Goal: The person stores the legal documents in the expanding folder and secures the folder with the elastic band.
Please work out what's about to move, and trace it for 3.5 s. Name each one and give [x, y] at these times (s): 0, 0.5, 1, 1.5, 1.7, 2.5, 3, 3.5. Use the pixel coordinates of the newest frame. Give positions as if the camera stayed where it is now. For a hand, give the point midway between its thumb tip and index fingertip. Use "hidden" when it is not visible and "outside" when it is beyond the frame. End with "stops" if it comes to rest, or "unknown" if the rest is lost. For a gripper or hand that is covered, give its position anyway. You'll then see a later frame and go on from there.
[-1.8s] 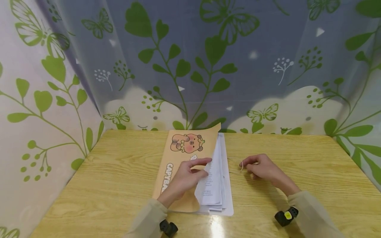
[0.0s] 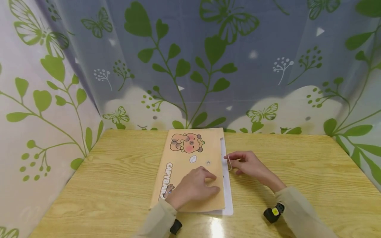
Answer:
thin white elastic loop: [229, 163] [222, 164] [216, 165] [212, 164] [210, 164] [208, 162] stops
left hand: [217, 180] [207, 182] [202, 182] [200, 183] stops
right hand: [225, 157] [221, 160] [215, 161] [211, 161] [211, 161] [208, 161] stops

